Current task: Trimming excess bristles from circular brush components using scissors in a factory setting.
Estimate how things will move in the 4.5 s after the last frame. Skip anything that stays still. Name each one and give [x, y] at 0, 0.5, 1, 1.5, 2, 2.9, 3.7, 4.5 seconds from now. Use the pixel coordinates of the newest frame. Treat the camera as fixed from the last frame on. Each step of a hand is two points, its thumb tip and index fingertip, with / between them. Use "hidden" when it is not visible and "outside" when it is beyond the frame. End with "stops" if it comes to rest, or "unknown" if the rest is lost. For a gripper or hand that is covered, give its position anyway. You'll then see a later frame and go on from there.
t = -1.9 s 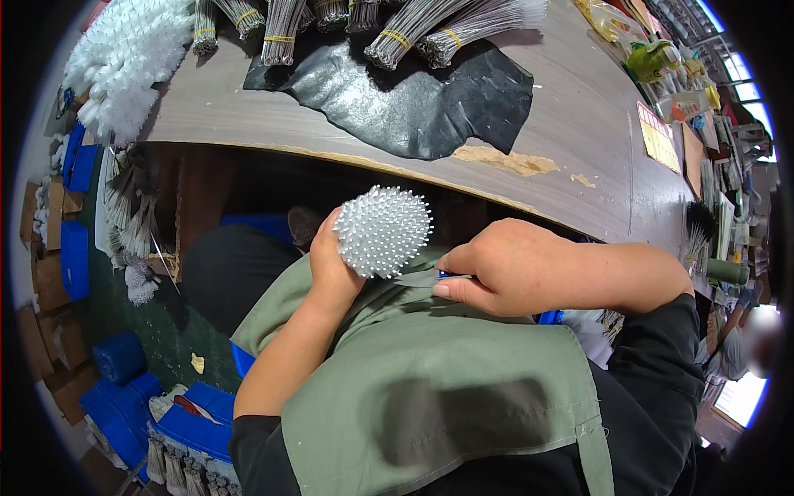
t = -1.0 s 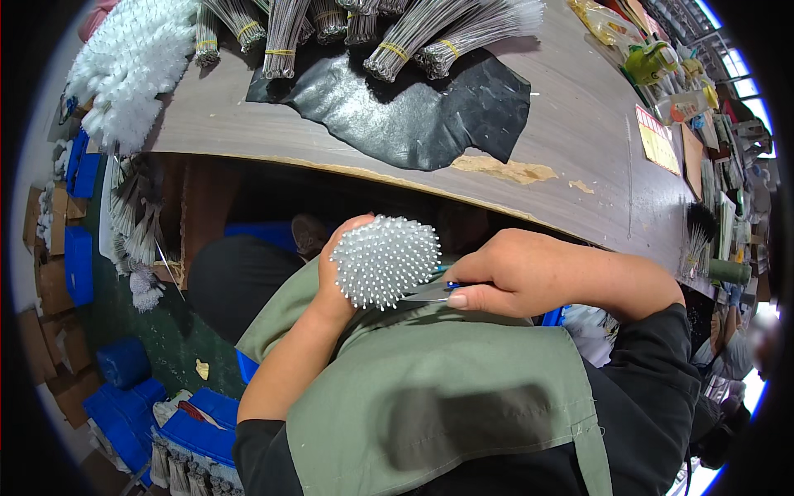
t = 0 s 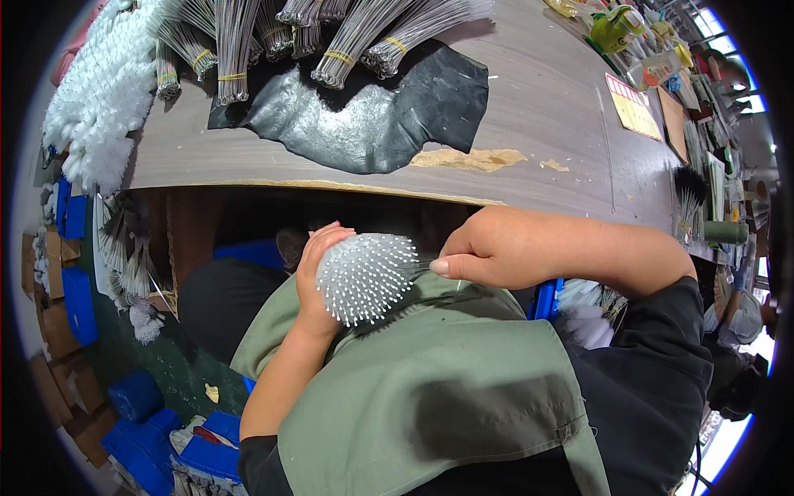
small blue-handled scissors: [429, 265] [428, 259] [420, 260] [424, 263] [425, 258] [421, 264] [413, 268] hidden
right hand: [439, 270]/[458, 270] [443, 265]/[463, 260] [430, 265]/[455, 263] [438, 268]/[463, 264] [438, 264]/[468, 257] [438, 278]/[472, 263] [424, 281]/[459, 270] [408, 275]/[431, 308]

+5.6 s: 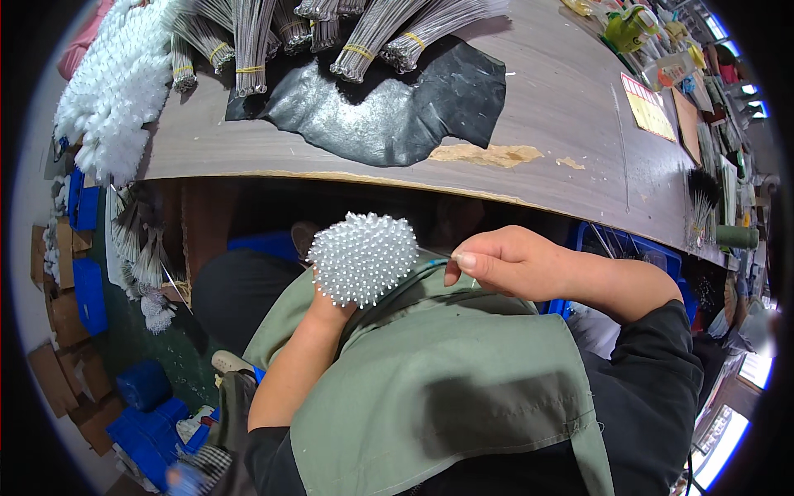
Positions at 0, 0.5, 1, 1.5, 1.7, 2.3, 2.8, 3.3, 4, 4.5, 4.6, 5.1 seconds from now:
bundle of white-bristled wire brushes: [362, 258] [364, 262] [365, 262] [364, 260] [363, 263] [370, 243] [397, 198] [373, 239] [366, 112] [377, 107] [387, 104] [385, 105]
small blue-handled scissors: [442, 259] [446, 278] [444, 280] [452, 271] [449, 274] [454, 233] [437, 226] [421, 219] [459, 155] [456, 159] [459, 159] [457, 151]
left hand: [382, 253]/[390, 229] [368, 254]/[371, 228] [358, 249]/[362, 227] [354, 248]/[358, 226] [354, 251]/[358, 230] [382, 237]/[385, 228] [404, 266]/[377, 210] [444, 283]/[469, 243] [389, 190]/[392, 158] [393, 181]/[397, 154] [393, 188]/[396, 160] [409, 181]/[401, 141]
right hand: [460, 261]/[455, 284] [458, 287]/[465, 289] [457, 287]/[459, 284] [463, 281]/[467, 280] [461, 284]/[466, 281] [466, 255]/[450, 248] [415, 249]/[417, 172] [397, 255]/[378, 205] [438, 161]/[427, 157] [442, 155]/[438, 161] [442, 157]/[439, 162] [442, 149]/[439, 152]

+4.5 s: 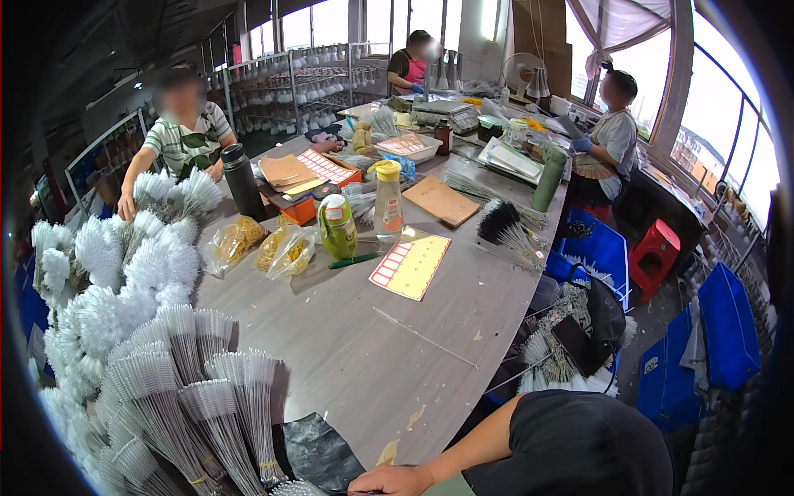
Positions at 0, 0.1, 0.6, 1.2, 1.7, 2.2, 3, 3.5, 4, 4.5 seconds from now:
bundle of white-bristled wire brushes: [295, 490] [297, 485] [299, 495] outside [334, 485] outside outside outside outside outside
small blue-handled scissors: [365, 492] [366, 488] [359, 486] [359, 491] [374, 471] [362, 477] [360, 490] outside outside outside
left hand: outside outside outside outside outside/[355, 489] outside outside outside outside/[337, 493] [359, 488]/[343, 480]
right hand: outside outside outside/[353, 495] outside [370, 489]/[378, 485] [353, 491]/[352, 488] outside outside outside outside

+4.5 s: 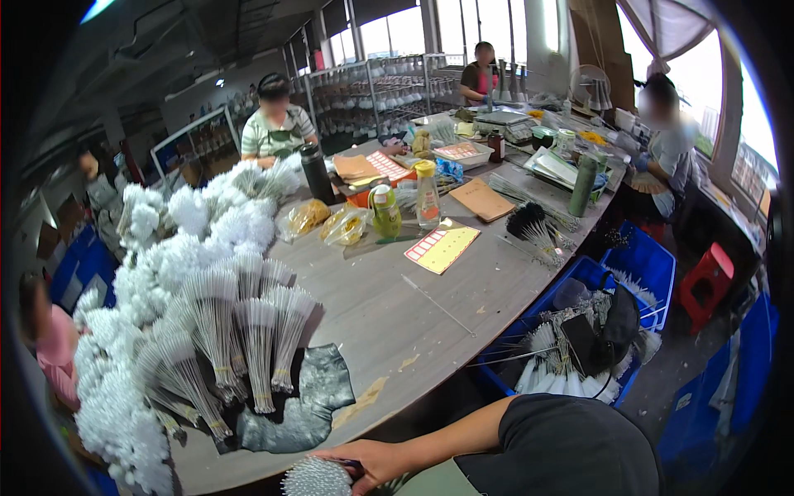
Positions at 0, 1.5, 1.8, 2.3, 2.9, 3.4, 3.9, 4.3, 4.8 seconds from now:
bundle of white-bristled wire brushes: [316, 480] [359, 485] stops
small blue-handled scissors: [344, 463] [364, 446] [365, 435] [373, 437] [373, 439] [373, 439] [372, 439] [368, 438] [372, 451]
left hand: [344, 412]/[334, 400] [363, 480]/[360, 470] [362, 478]/[356, 466] [344, 481]/[347, 466] [348, 480]/[350, 467] [351, 478]/[345, 469] [350, 478]/[346, 470] [351, 482]/[343, 473] [360, 477]/[356, 467]
right hand: outside/[313, 456] [370, 468]/[351, 455] [370, 442]/[365, 433] [379, 440]/[378, 430] [376, 441]/[383, 431] [380, 441]/[384, 429] [379, 442]/[384, 429] [375, 441]/[376, 429] [376, 454]/[378, 449]

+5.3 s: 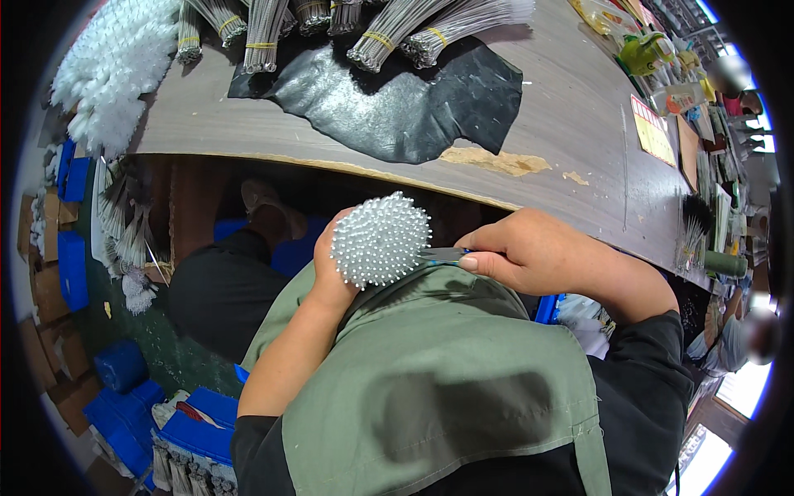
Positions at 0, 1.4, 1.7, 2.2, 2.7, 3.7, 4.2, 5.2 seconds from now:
bundle of white-bristled wire brushes: [380, 241] [390, 249] [390, 249] [391, 249] [391, 248] [395, 251] stops
small blue-handled scissors: [458, 253] [415, 257] [413, 255] [414, 254] [416, 251] [427, 247] stops
left hand: [360, 224]/[373, 210] [384, 243]/[376, 219] [384, 243]/[377, 219] [384, 243]/[377, 219] [383, 242]/[376, 219] [387, 244]/[379, 222] stops
right hand: [469, 264]/[465, 258] [427, 264]/[450, 267] [426, 263]/[450, 265] [428, 264]/[454, 263] [425, 262]/[448, 262] [440, 259]/[462, 257] [439, 259]/[472, 252] [439, 262]/[470, 253]

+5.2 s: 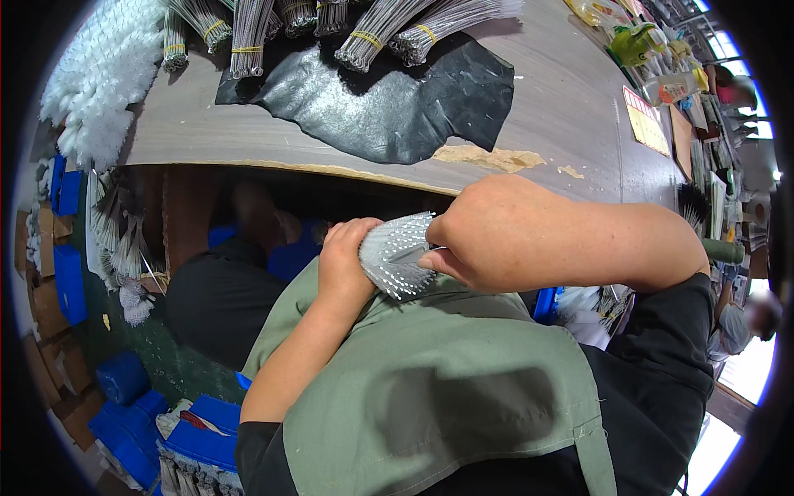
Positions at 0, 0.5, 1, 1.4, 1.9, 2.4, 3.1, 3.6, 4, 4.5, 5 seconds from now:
bundle of white-bristled wire brushes: [395, 255] [394, 256] [394, 256] [394, 256] [380, 250] [380, 247] [381, 245] [380, 243] [377, 242] [375, 242] [387, 259]
small blue-handled scissors: [421, 250] [418, 251] [418, 250] [442, 251] [443, 258] [438, 248] [438, 246] [440, 244] [445, 246] [441, 244] [459, 214]
right hand: [436, 264]/[467, 253] [435, 263]/[466, 251] [432, 262]/[463, 252] [456, 258]/[479, 259] [453, 262]/[478, 268] [453, 253]/[473, 253] [450, 253]/[464, 256] [455, 251]/[470, 261] [460, 251]/[478, 262] [456, 250]/[469, 257] [474, 218]/[444, 238]

